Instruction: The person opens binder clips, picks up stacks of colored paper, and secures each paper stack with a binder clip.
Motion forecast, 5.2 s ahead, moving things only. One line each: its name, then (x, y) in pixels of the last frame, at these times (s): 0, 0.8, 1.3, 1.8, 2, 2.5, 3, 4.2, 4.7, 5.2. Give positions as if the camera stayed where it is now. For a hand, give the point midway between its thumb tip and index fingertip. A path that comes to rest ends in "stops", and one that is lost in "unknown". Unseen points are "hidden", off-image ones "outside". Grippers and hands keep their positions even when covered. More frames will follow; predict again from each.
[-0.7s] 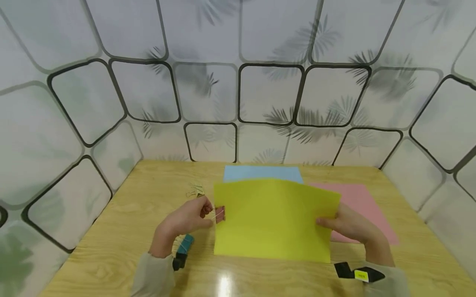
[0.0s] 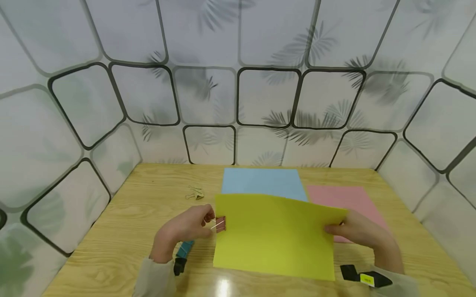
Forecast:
yellow paper stack: (276, 236) (276, 239) (278, 243) (280, 245) (280, 244) (280, 248) (278, 248) (276, 250) (276, 255) (273, 255)
pink binder clip: (220, 224) (220, 230) (223, 232) (225, 233) (224, 232) (225, 239) (225, 241) stops
left hand: (213, 226) (214, 233) (216, 235) (219, 235) (220, 234) (222, 223) (221, 222) (227, 231) (225, 230) (223, 249)
right hand: (321, 225) (323, 230) (325, 234) (333, 235) (333, 235) (330, 237) (327, 236) (323, 236) (320, 244) (319, 244)

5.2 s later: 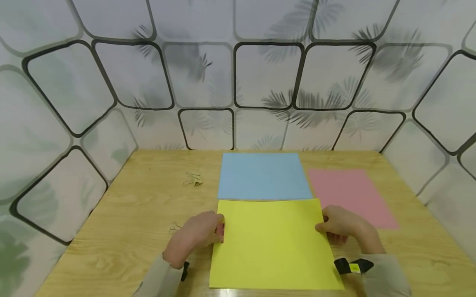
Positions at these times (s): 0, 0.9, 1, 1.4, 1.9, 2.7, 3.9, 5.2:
teal binder clip: (184, 242) (184, 242) (184, 242) (184, 242) (184, 242) (184, 242) (184, 242) (183, 231)
left hand: (222, 237) (223, 232) (223, 232) (223, 232) (222, 232) (222, 232) (206, 209) (179, 222)
right hand: (321, 231) (319, 230) (319, 230) (321, 223) (304, 202) (291, 169) (275, 176) (274, 177)

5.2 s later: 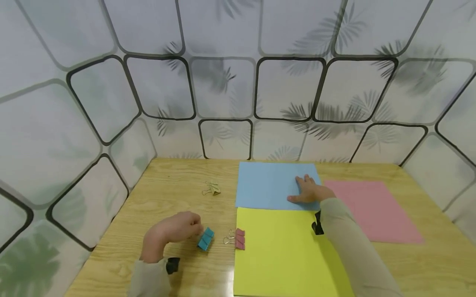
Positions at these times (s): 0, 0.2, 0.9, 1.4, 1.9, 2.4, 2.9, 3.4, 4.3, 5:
teal binder clip: (205, 239) (214, 230) (206, 178) (207, 181) (205, 182) (199, 185) (199, 189) stops
left hand: (202, 230) (206, 220) (201, 188) (205, 186) (212, 190) (210, 195) (212, 196) (212, 196) (209, 195) (207, 197)

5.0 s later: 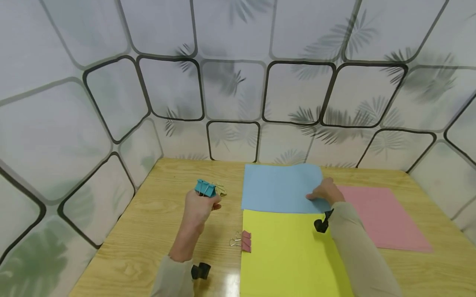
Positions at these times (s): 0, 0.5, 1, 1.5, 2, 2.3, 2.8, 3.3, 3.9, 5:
light blue paper stack: (285, 189) (285, 189) (285, 189) (285, 189) (287, 188) (289, 186) (293, 187) (296, 187) (300, 187) (302, 184)

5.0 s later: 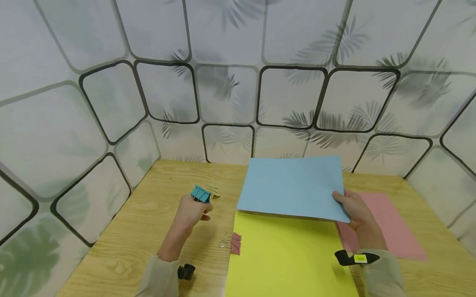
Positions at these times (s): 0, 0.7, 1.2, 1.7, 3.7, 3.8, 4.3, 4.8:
teal binder clip: (201, 195) (206, 198) (209, 199) (213, 202) (223, 216) (223, 216) (224, 220) (223, 220)
light blue paper stack: (294, 187) (294, 184) (292, 182) (289, 189) (286, 204) stops
left hand: (208, 206) (213, 210) (214, 211) (215, 215) (215, 224) stops

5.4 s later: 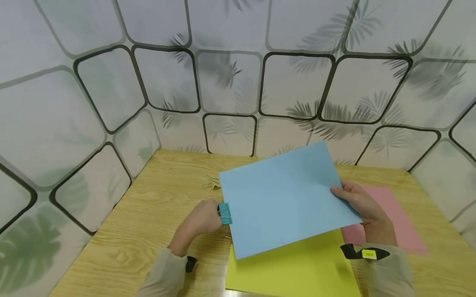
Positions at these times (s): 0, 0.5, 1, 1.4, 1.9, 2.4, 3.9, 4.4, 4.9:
teal binder clip: (225, 214) (224, 210) (226, 212) (228, 211) (228, 211) (229, 209) (232, 200) (233, 189) (232, 188)
light blue paper stack: (286, 200) (286, 197) (284, 200) (283, 200) (283, 200) (284, 198) (290, 190) (292, 183) (290, 183)
left hand: (216, 218) (216, 216) (221, 215) (222, 215) (223, 215) (229, 214) (226, 204) (225, 192) (224, 190)
right hand: (328, 182) (329, 181) (324, 181) (324, 182) (324, 182) (326, 181) (335, 179) stops

